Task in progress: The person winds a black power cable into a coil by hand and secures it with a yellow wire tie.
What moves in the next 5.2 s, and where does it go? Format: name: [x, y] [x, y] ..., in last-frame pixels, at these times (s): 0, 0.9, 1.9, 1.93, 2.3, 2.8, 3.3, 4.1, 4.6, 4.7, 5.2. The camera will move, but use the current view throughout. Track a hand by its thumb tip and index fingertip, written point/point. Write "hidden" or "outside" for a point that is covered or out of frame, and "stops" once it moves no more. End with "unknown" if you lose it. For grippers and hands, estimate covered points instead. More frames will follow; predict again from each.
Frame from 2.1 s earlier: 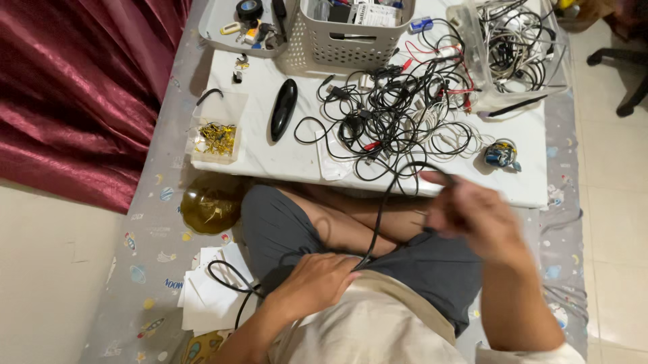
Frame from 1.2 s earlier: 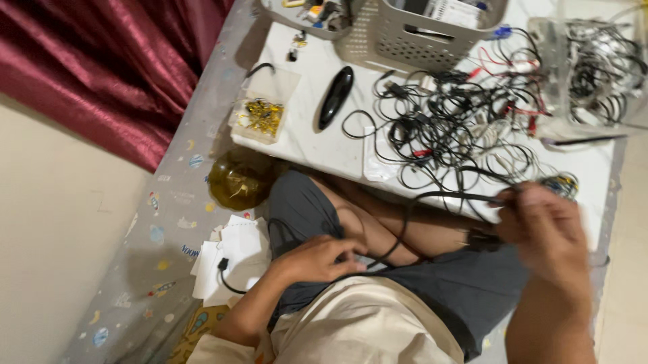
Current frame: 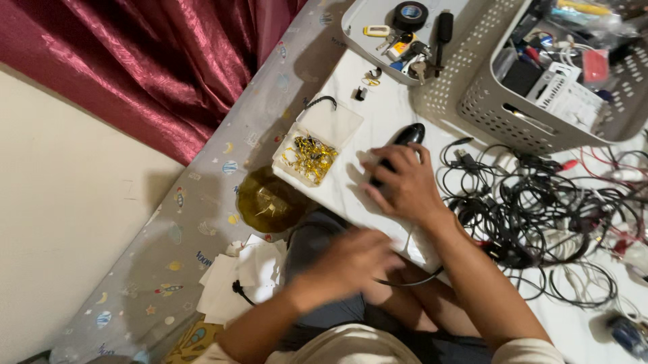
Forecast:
yellow wire tie: hidden hidden hidden hidden hidden [412, 104] outside stops
yellow wire tie: hidden hidden hidden hidden hidden hidden hidden hidden [410, 125] [401, 118] [624, 327]
glossy black oval case: [398, 152] [417, 136] stops
left hand: [389, 259]/[388, 247] [286, 152]/[283, 144] [299, 138]/[297, 142] [301, 137]/[297, 142] [305, 141]/[299, 148] [338, 110]/[330, 95] [295, 159]/[314, 149] [313, 136]/[326, 118] [312, 125]/[330, 107] [335, 117]/[344, 100] [365, 132]/[368, 110]
right hand: [368, 180]/[369, 163] [386, 175]/[382, 163] [383, 173]/[380, 162] [383, 173]/[380, 162] [382, 172]/[379, 161] [383, 174]/[380, 163] [383, 173]/[381, 163] [382, 171]/[381, 165] [382, 170]/[381, 164] [382, 171]/[380, 163] [394, 169]/[394, 162]

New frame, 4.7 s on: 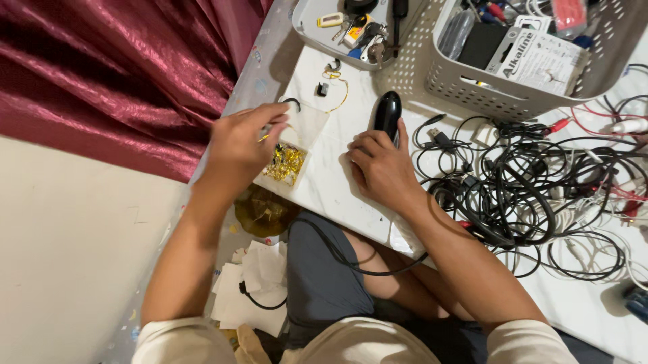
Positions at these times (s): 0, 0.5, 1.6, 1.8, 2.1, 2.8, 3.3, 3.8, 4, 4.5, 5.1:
black power cable: [486, 216] [486, 216] [594, 246] [540, 262] [550, 282] [522, 272] [516, 285] [486, 318] [495, 305] [492, 304] [485, 283]
yellow wire tie: [269, 129] [405, 114] stops
left hand: [286, 125]/[288, 107] [323, 133]/[320, 111] [516, 335]/[484, 311] [536, 359]/[488, 339] outside [522, 287]/[542, 298] outside/[452, 361] outside outside outside [460, 306]/[480, 281]
right hand: [357, 166]/[353, 158] [362, 162]/[359, 156] outside outside/[639, 329] outside/[558, 363] outside outside outside outside outside outside

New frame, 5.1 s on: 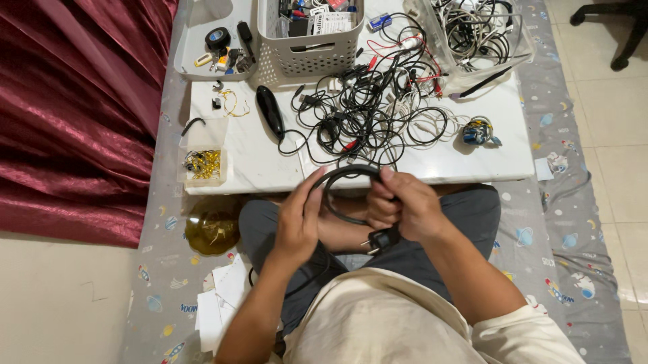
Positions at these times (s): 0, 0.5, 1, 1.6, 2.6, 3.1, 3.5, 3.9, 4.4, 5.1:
black power cable: [349, 194] [335, 203] [310, 218] [337, 188] [304, 214] [302, 211] [301, 216] [304, 214] [309, 207] [312, 209]
left hand: [320, 198]/[323, 177] [298, 275]/[303, 248] [318, 217]/[312, 192] [315, 245]/[306, 220] [291, 206]/[286, 186] [274, 214]/[275, 187] [288, 202]/[289, 185] [276, 202]/[285, 185] [285, 207]/[287, 194] [300, 245]/[302, 231]
right hand: [389, 168]/[394, 196] [349, 192]/[342, 214] [340, 202]/[326, 225] [367, 163]/[366, 188] [329, 190]/[320, 221] [329, 191]/[327, 217] [324, 193]/[319, 219] [326, 189]/[323, 212] [332, 183]/[335, 207] [332, 170]/[332, 196]

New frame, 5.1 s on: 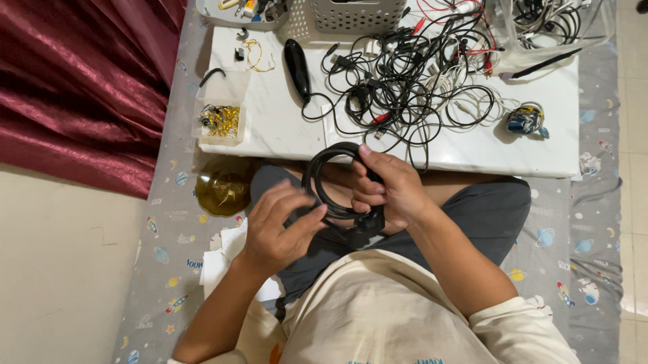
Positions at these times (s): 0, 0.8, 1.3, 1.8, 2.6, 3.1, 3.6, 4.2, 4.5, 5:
black power cable: [339, 184] [349, 177] [330, 183] [339, 193] [334, 197] [332, 195] [326, 183] [322, 178] [327, 182] [322, 174]
left hand: [321, 220]/[325, 206] [357, 208]/[347, 186] [332, 214]/[327, 196] [338, 211]/[339, 202] [324, 196]/[313, 161] [330, 203]/[318, 182] [325, 197]/[319, 172] [319, 183]/[311, 170] [320, 185]/[314, 172] [317, 172]/[307, 165]
right hand: [368, 144]/[364, 172] [377, 146]/[352, 156] [371, 175]/[355, 173] [369, 166]/[363, 182] [353, 179]/[351, 186] [331, 198]/[337, 171] [333, 190]/[338, 167] [327, 173]/[337, 156] [335, 183]/[329, 164] [330, 167]/[330, 155]

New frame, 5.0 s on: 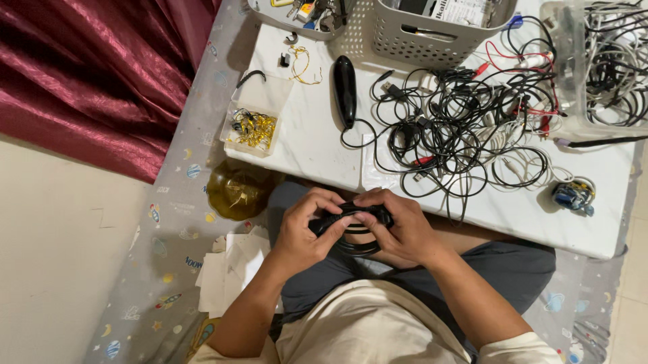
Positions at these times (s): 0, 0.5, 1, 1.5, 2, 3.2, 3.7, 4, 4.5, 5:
black power cable: [351, 224] [353, 189] [360, 202] [362, 194] [367, 150] [380, 130] [381, 125] [382, 124] [388, 116] [395, 113]
yellow wire tie: [305, 81] [305, 81] [305, 81] [305, 81] [305, 81] [292, 85] [274, 65] [276, 80] [338, 90] [403, 106]
left hand: [347, 222]/[337, 213] [335, 191]/[340, 176] [351, 205]/[336, 172] [340, 185]/[346, 180] [344, 141]/[346, 154] [298, 95]/[291, 88] [279, 69]/[274, 68] [260, 52]/[260, 57] [311, 69]/[312, 74] [381, 126]/[385, 124]
right hand: [361, 216]/[363, 203] [364, 173]/[373, 168] [379, 187]/[386, 182] [372, 184]/[386, 174] [375, 144]/[374, 128] [387, 122]/[388, 112] [390, 119]/[391, 108] [389, 118]/[390, 107] [396, 110]/[399, 99] [403, 107]/[407, 95]

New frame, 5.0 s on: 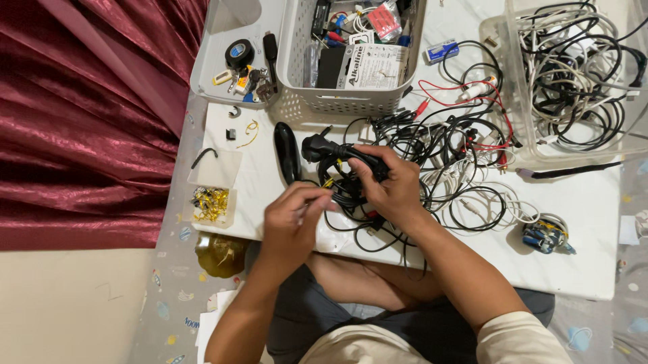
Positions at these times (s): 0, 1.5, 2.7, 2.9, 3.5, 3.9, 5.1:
black power cable: [346, 170] [341, 174] [339, 191] [339, 191] [336, 187] [337, 188] [333, 205]
yellow wire tie: [328, 185] [337, 175] [325, 163] [324, 161] [333, 191] [330, 168] [329, 180]
left hand: [321, 197]/[326, 193] [340, 183]/[335, 178] [330, 165]/[325, 167] [328, 173]/[321, 167] [329, 214]/[325, 204] [325, 218]/[334, 202] [311, 151]/[315, 138]
right hand: [353, 162]/[356, 148] [347, 171]/[350, 156] [333, 187]/[334, 173] [333, 185]/[336, 169] [336, 181]/[340, 167] [335, 181]/[338, 169] [342, 194]/[339, 183]

